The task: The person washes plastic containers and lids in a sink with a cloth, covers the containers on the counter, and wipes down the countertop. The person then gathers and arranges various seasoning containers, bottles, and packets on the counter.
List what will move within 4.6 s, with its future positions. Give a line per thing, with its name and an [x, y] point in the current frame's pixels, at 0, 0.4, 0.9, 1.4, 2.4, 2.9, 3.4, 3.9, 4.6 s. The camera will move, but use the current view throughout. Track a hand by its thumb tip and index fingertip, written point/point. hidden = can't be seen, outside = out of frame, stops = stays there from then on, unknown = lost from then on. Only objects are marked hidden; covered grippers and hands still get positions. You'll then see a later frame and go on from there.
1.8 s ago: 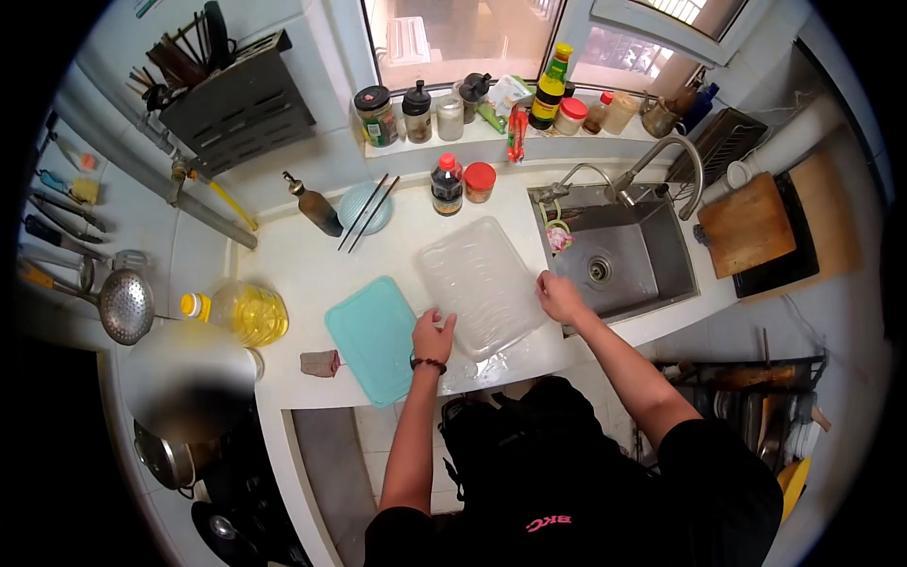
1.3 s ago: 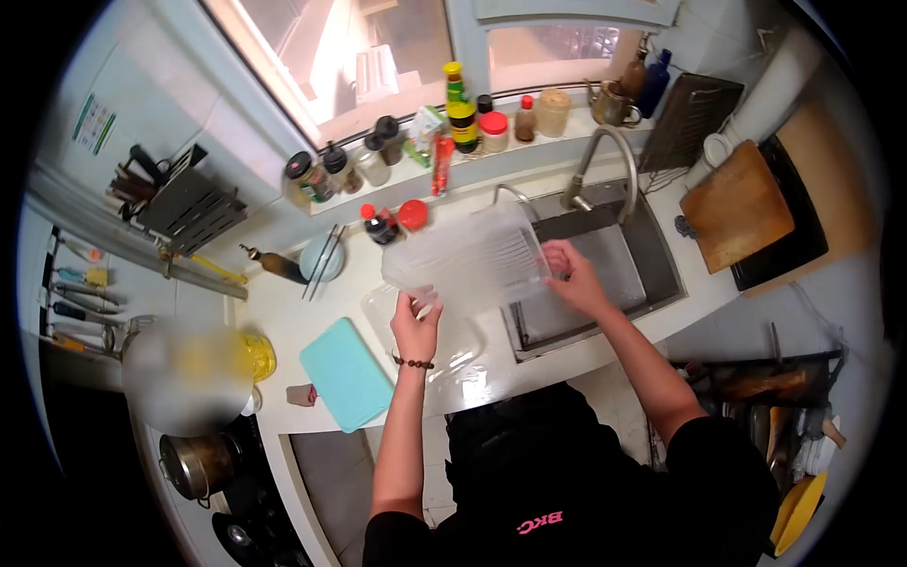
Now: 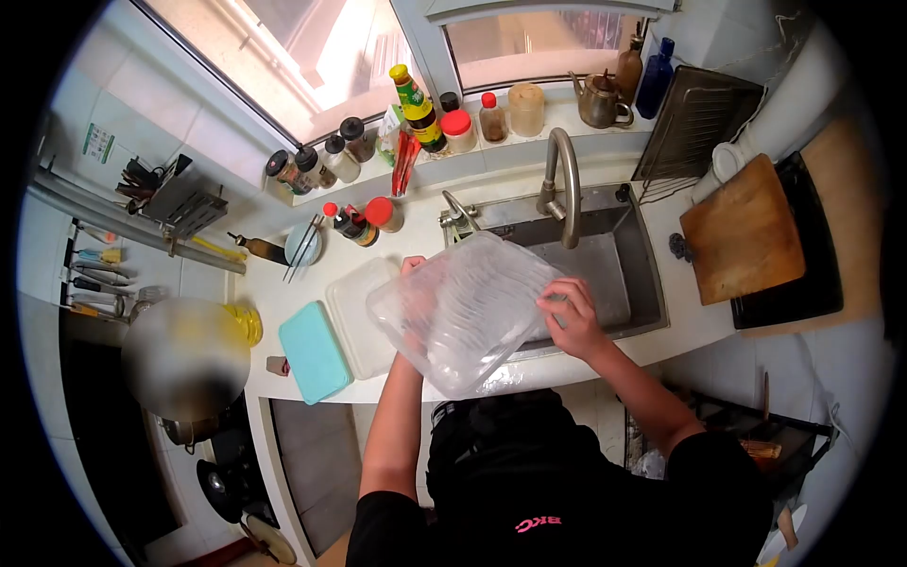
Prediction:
clear ribbed plastic container: [465, 312] [475, 270] [438, 288] [301, 318] [302, 348] [305, 347] [310, 337] stops
teal plastic lids: [315, 352] [315, 352] [315, 352] [318, 350] [258, 384] [282, 378] [308, 351] [311, 348] [289, 361]
left hand: [436, 262]/[430, 262] [445, 280]/[448, 273] [313, 358]/[306, 355] [296, 378]/[295, 380] [247, 416]/[249, 417] [265, 409]/[267, 409] [283, 380]/[286, 381] [293, 379]/[297, 380] [269, 388]/[275, 387]
right hand: [548, 304]/[542, 298] [550, 311]/[542, 284] [521, 314]/[503, 290] [343, 344]/[343, 322] [327, 345]/[334, 338] [343, 350]/[337, 327] [333, 359]/[338, 340] [334, 380]/[340, 367] [311, 386]/[313, 371]

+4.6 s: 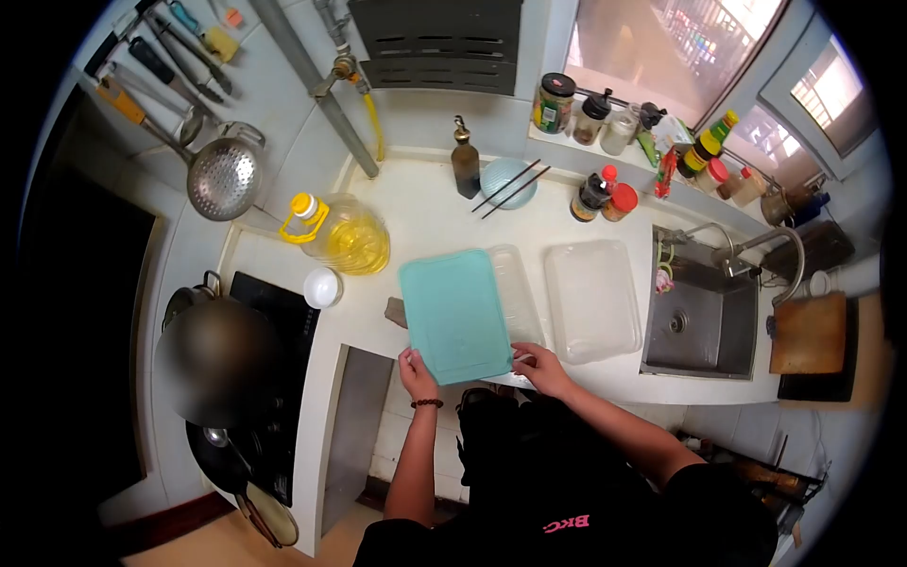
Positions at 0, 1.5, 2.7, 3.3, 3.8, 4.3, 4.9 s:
clear ribbed plastic container: [592, 299] [592, 299] [592, 299] [592, 299] [592, 299] [605, 298] [611, 301]
teal plastic lids: [455, 316] [453, 320] [485, 296] [461, 309] [441, 309] stops
left hand: [415, 345]/[417, 344] [420, 317]/[410, 310] [479, 313]/[466, 299] [441, 310]/[451, 304] [420, 321]/[399, 302] [437, 317]/[424, 302] [600, 344]/[587, 326]
right hand: [515, 362]/[514, 343] [492, 342]/[495, 328] [548, 335]/[557, 311] [480, 376]/[467, 339] [557, 363]/[551, 342] [648, 325]/[650, 319] [669, 328]/[673, 324]

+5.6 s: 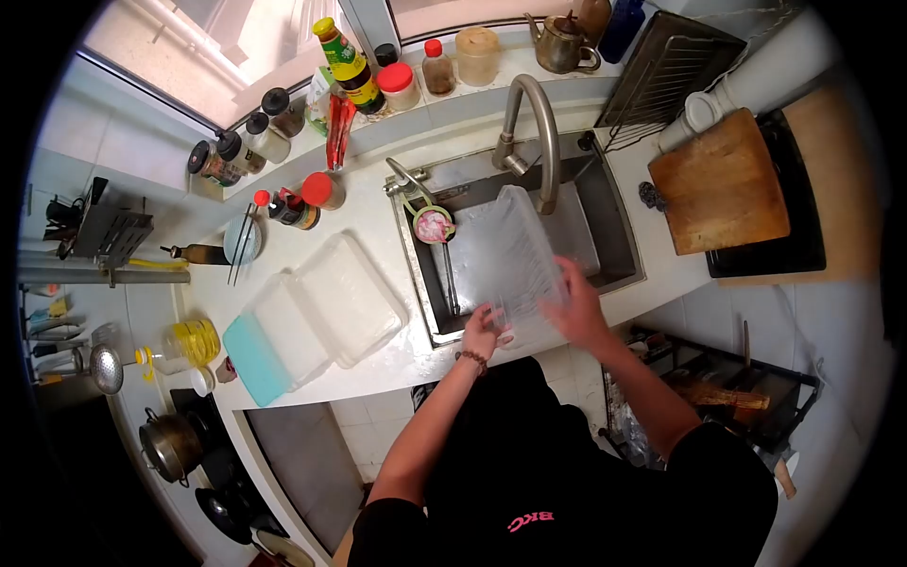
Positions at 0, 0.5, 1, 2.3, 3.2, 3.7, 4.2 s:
clear ribbed plastic container: [510, 266] [491, 285] [478, 281] [484, 237] [497, 270] [406, 300] [283, 337]
left hand: [499, 327]/[493, 302] [508, 264]/[517, 253] [481, 262]/[505, 241] [457, 279]/[454, 270] [473, 298]/[467, 296] [379, 345]/[364, 334] [263, 376]/[257, 369]
right hand: [546, 301]/[557, 256] [548, 340]/[521, 331] [547, 331]/[522, 319] [545, 277]/[540, 262] [550, 272]/[545, 276] [468, 315]/[464, 293] [318, 350]/[312, 329]

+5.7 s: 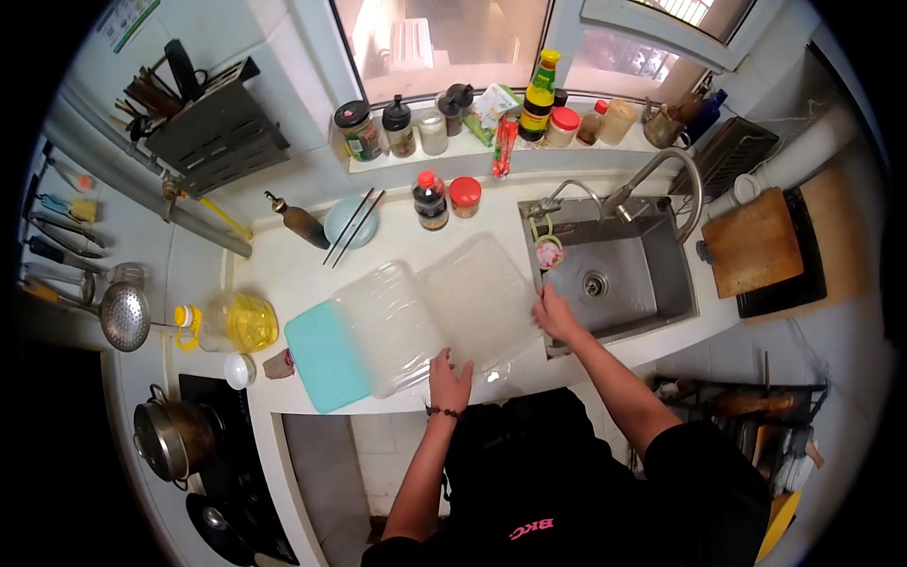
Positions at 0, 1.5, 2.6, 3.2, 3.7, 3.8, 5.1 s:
clear ribbed plastic container: [479, 301] [625, 297] [616, 281] [623, 273] [618, 299] [617, 274] [428, 321]
left hand: [468, 360]/[448, 345] [584, 286]/[576, 280] [568, 316]/[540, 310] [579, 314]/[562, 309] [567, 317]/[552, 312] [568, 308]/[551, 305] [344, 359]/[342, 352]
right hand: [537, 301]/[541, 295] [675, 266]/[677, 259] [658, 285]/[659, 274] [665, 284]/[664, 279] [665, 290]/[665, 285] [664, 280]/[665, 277] [504, 303]/[499, 289]

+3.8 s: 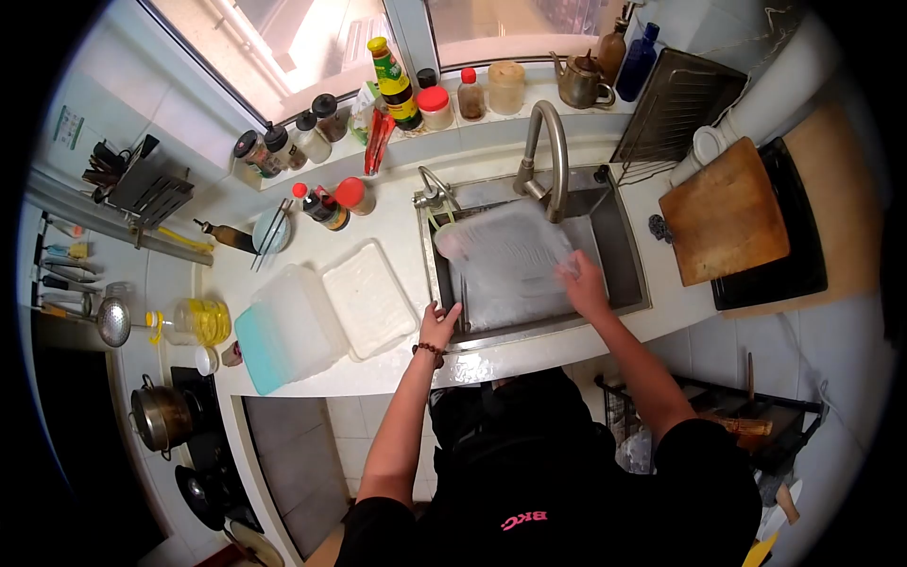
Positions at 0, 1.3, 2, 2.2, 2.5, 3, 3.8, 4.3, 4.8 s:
clear ribbed plastic container: [507, 262] [305, 317] [292, 324] stops
clear ribbed plastic container: [370, 298] [370, 298] [370, 298] [370, 298] [370, 298] [363, 299] [501, 283] [519, 280] [497, 291]
left hand: [451, 303]/[440, 298] [237, 347]/[245, 342] [262, 339]/[260, 328] [262, 338]/[258, 326] [269, 341]/[262, 328] [286, 352]/[284, 346] [438, 272]/[439, 270] [457, 286]/[457, 272] [440, 298]/[440, 285]
right hand: [564, 268]/[565, 264] [349, 301]/[349, 287] [317, 346]/[321, 341] [319, 344]/[324, 339] [318, 343]/[328, 344] [411, 306]/[414, 299] [569, 282]/[561, 267] [581, 279]/[579, 270] [558, 286]/[550, 266]

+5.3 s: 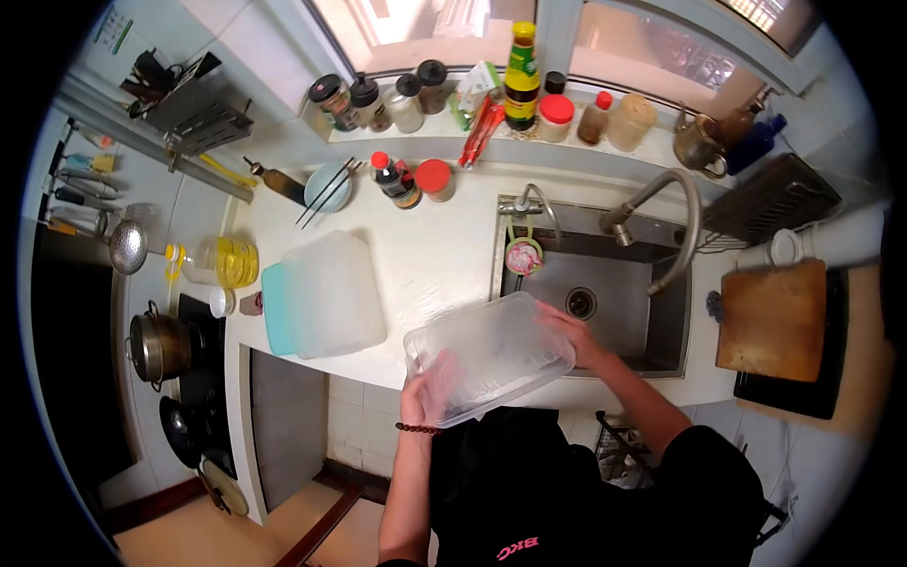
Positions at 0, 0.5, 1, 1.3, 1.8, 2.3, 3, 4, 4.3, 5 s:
clear ribbed plastic container: [489, 357] [454, 365] [561, 331] [581, 370] [568, 353] [512, 364] [476, 348] [578, 323] [579, 331] [293, 306]
pink and white cloth: [523, 257] [516, 257] [543, 327] [595, 316] [620, 325] [574, 309] [522, 253] stops
left hand: [417, 366]/[427, 346] [408, 390]/[400, 370] [528, 339]/[513, 319] [544, 357]/[524, 333] [519, 345]/[498, 323] [437, 377]/[422, 355] [411, 372]/[392, 354] [527, 320]/[513, 298] [505, 342]/[500, 317] [278, 299]/[261, 273]
right hand: [554, 328]/[545, 311] [522, 262]/[523, 251] [541, 350]/[539, 331] [601, 298]/[596, 295] [608, 320]/[609, 313] [579, 284]/[571, 290] [525, 264]/[518, 263] [634, 352]/[650, 331] [617, 349]/[627, 335] [351, 327]/[362, 315]

